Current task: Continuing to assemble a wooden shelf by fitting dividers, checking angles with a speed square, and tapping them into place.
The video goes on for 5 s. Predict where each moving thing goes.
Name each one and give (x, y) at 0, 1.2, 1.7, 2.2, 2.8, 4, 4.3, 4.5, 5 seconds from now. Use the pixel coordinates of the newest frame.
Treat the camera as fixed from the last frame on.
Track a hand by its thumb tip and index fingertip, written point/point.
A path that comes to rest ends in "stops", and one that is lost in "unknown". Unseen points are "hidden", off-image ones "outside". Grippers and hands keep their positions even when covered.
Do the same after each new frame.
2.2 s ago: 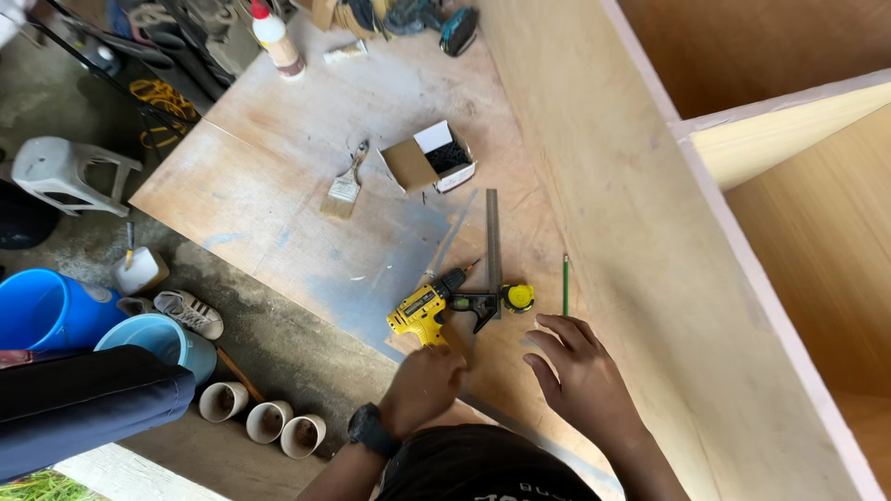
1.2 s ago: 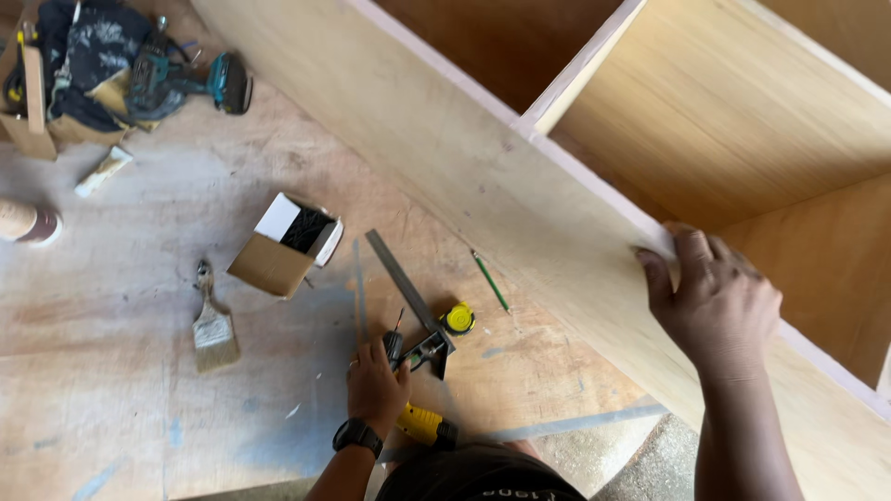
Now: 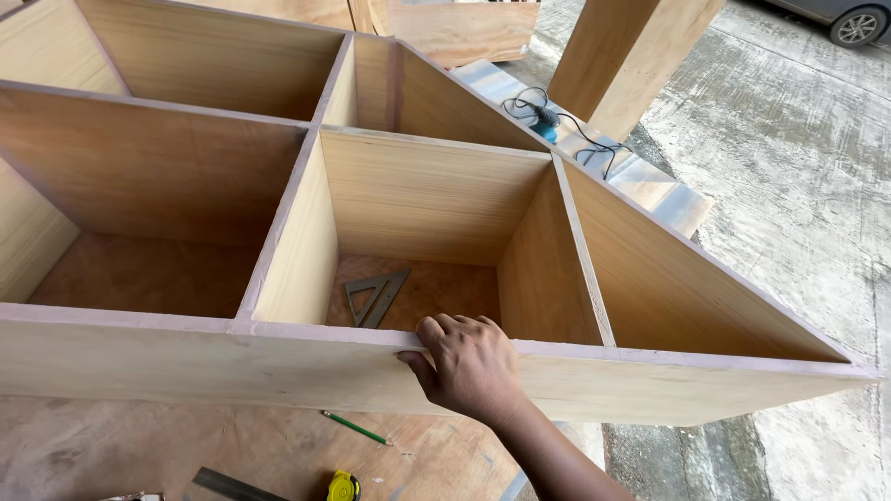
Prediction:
right hand: (403, 358)/(434, 353) (407, 361)/(431, 350) (408, 363)/(430, 348) (404, 363)/(431, 353) (414, 327)/(463, 334) (406, 343)/(444, 332) (483, 345)/(469, 338) (503, 309)/(480, 314) (402, 279)/(398, 284)

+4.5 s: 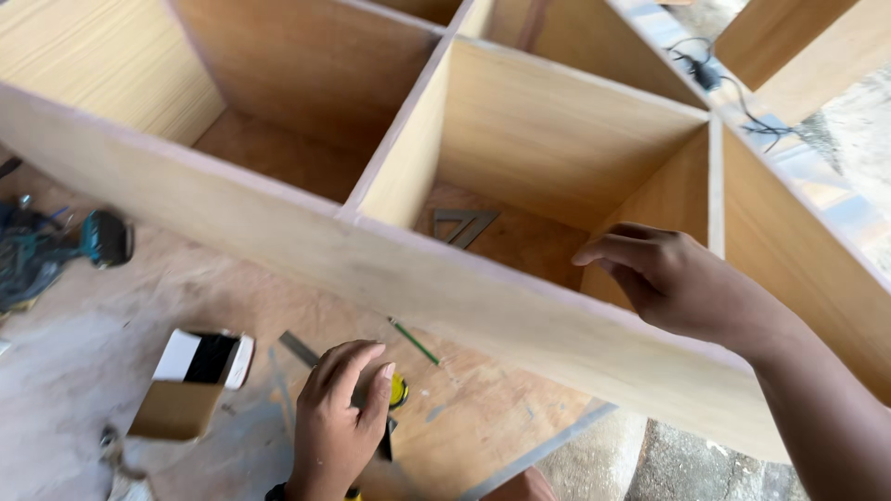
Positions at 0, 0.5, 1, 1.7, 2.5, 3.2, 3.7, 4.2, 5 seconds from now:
metal triangular speed square: (465, 225) (465, 225) (464, 232) (471, 216) (462, 107) (603, 171) (608, 161) (613, 184) (542, 212)
left hand: (385, 375)/(382, 357) (501, 212)/(484, 213) (504, 214)/(489, 199) (515, 214)/(499, 201) (525, 203)/(501, 197) (600, 186)/(581, 192) (598, 143)/(575, 185) (612, 178)/(596, 192) (553, 235)/(510, 194)
right hand: (610, 270)/(581, 269) (493, 219)/(488, 223) (453, 260)/(450, 252) (455, 236)/(446, 224) (491, 157)/(478, 122) (589, 226)/(584, 167) (630, 203)/(622, 157) (656, 203)/(630, 187) (588, 267)/(553, 207)

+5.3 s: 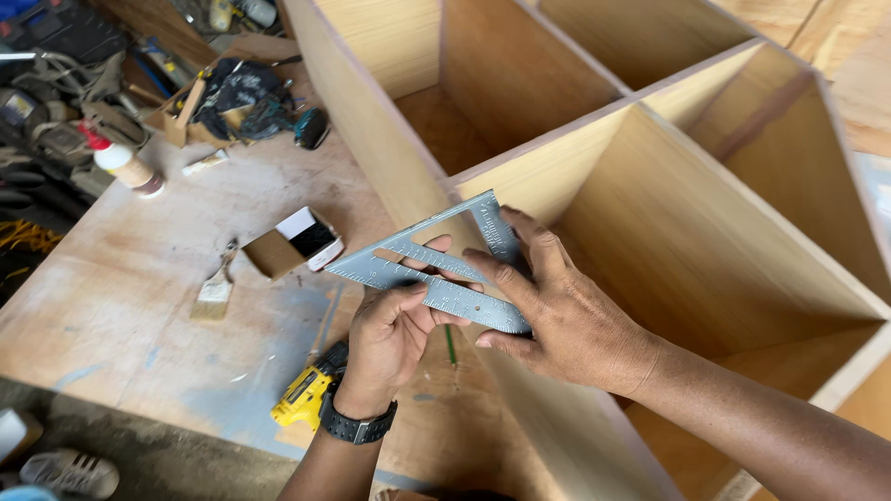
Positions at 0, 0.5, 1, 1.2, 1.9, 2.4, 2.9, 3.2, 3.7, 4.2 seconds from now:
metal triangular speed square: (448, 263) (348, 272) (350, 308) (348, 319) (377, 172) (575, 96) (600, 111) (638, 126) (632, 136) (646, 139)
green pencil: (450, 344) (450, 344) (450, 344) (450, 326) (530, 356) (649, 126) (679, 122) (689, 133) (670, 133) (750, 74)
left hand: (426, 293)/(445, 248) (331, 289)/(349, 267) (325, 291)/(350, 294) (325, 301)/(351, 305) (335, 131)/(379, 134) (567, 74)/(566, 81) (568, 59)/(541, 63) (626, 110)/(620, 105) (615, 112)/(613, 119) (618, 116)/(607, 126)
right hand: (486, 345)/(474, 261) (395, 344)/(375, 273) (425, 302)/(433, 310) (447, 350)/(450, 331) (495, 355)/(487, 369) (617, 140)/(619, 134) (654, 134)/(652, 126) (696, 140)/(686, 144) (682, 141)/(682, 144) (764, 36)/(710, 75)

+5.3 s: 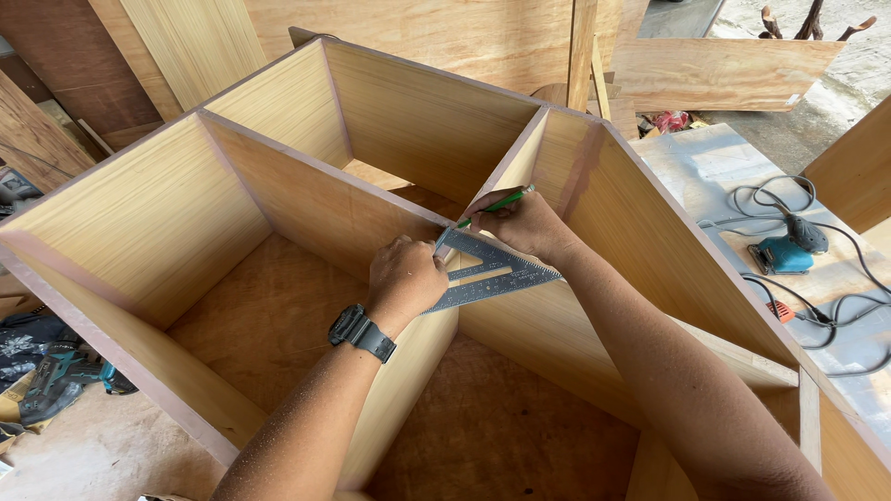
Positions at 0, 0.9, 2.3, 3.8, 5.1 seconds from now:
metal triangular speed square: (482, 269) (438, 289) (475, 306) outside outside
green pencil: (498, 205) (534, 195) (622, 453) outside outside
left hand: (442, 268)/(433, 269) (413, 273)/(414, 261) (421, 305)/(437, 278) outside outside
right hand: (474, 226)/(464, 220) (511, 214)/(497, 205) (601, 443)/(603, 380) outside outside

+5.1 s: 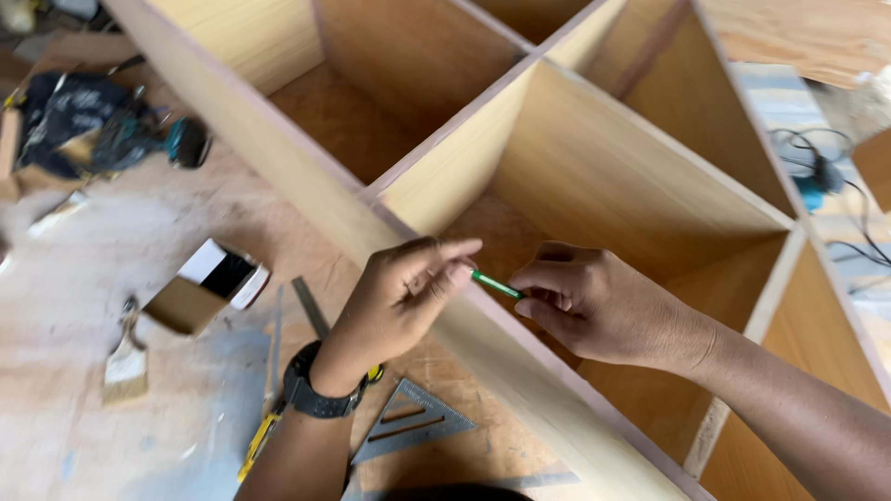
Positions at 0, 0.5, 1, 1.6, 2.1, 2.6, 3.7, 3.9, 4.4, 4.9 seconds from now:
metal triangular speed square: (411, 422) (411, 422) (411, 422) (411, 422) (414, 419) (416, 418) (619, 140) (526, 165) (492, 130) (486, 161)
green pencil: (494, 284) (270, 348) (238, 395) (271, 381) (264, 381) (260, 379) hidden hidden hidden hidden
left hand: (465, 277)/(483, 255) (240, 351)/(248, 349) (243, 417)/(240, 411) (267, 407)/(261, 399) (273, 402)/(268, 394) (322, 389)/(321, 378) (531, 64)/(533, 48) (527, 33)/(545, 39) (530, 54)/(561, 48) (550, 74)/(562, 72)
right hand: (526, 314)/(514, 308) (303, 335)/(315, 325) (348, 409)/(343, 409) (381, 366)/(373, 365) (414, 418)/(422, 398) (415, 427)/(420, 409) (636, 136)/(612, 146) (537, 150)/(521, 167) (523, 93)/(503, 121) (511, 140)/(494, 157)

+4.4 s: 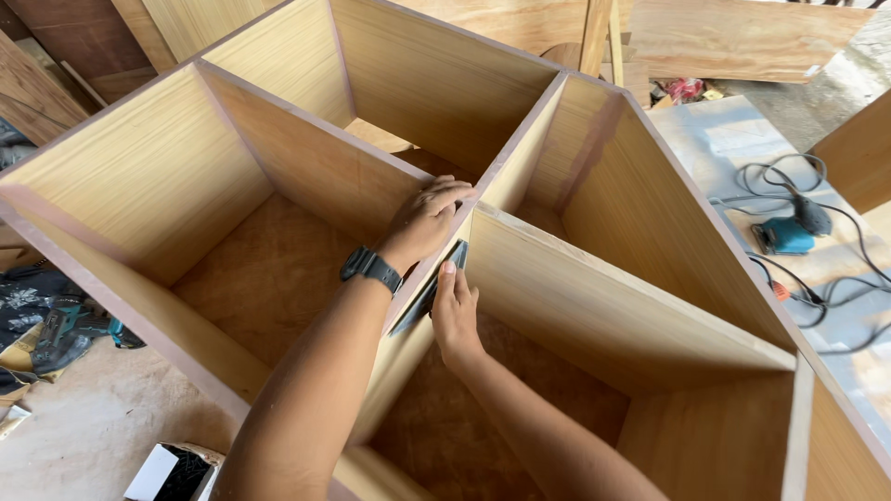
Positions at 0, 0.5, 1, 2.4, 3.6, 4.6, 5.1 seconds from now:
metal triangular speed square: (432, 285) (438, 301) (446, 311) (442, 312) (435, 334) (442, 306) (497, 321)
left hand: (450, 212)/(482, 198) (477, 223)/(491, 214) (483, 224)/(494, 213) (465, 250)/(489, 212) (461, 248)/(488, 211) (463, 248)/(488, 211) (458, 224)/(478, 185)
right hand: (449, 265)/(442, 274) (456, 286)/(444, 301) (462, 287)/(466, 300) (465, 285)/(461, 301) (451, 309)/(458, 310) (466, 283)/(464, 288) (512, 316)/(509, 309)

